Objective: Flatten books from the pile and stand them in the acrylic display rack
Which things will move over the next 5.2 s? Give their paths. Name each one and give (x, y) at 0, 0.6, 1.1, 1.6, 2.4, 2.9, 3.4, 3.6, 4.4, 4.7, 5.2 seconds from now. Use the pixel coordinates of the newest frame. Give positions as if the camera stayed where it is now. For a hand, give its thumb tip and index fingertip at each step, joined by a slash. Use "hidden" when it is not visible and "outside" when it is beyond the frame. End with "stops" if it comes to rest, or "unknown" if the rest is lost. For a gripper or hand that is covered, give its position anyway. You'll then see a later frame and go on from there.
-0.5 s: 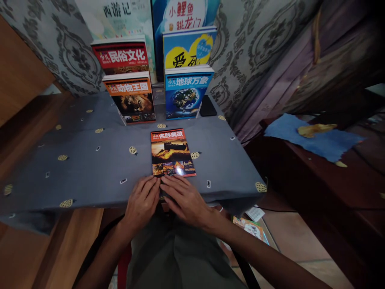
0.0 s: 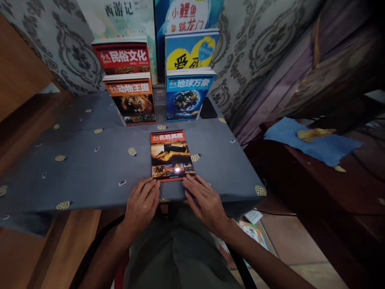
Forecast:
orange book with Great Wall cover: (171, 155) (171, 155) (171, 155) (171, 155) (176, 154) (171, 143) (165, 146) (165, 146) (159, 146) (153, 142) (132, 128)
left hand: (157, 191)/(164, 182) (178, 185)/(181, 175) (165, 158)/(169, 150) (159, 145)/(159, 139) (159, 133)/(159, 135) (154, 123)/(154, 127) (148, 124)/(150, 127) (148, 125)/(150, 127) (145, 125)/(148, 128) (139, 121)/(143, 125) (118, 109)/(124, 115)
right hand: (187, 193)/(178, 182) (184, 177)/(175, 173) (171, 152)/(165, 144) (175, 142)/(174, 134) (178, 139)/(177, 131) (183, 123)/(173, 129) (179, 127)/(171, 129) (177, 131)/(170, 133) (173, 140)/(169, 136) (168, 138)/(164, 136) (148, 127)/(147, 124)

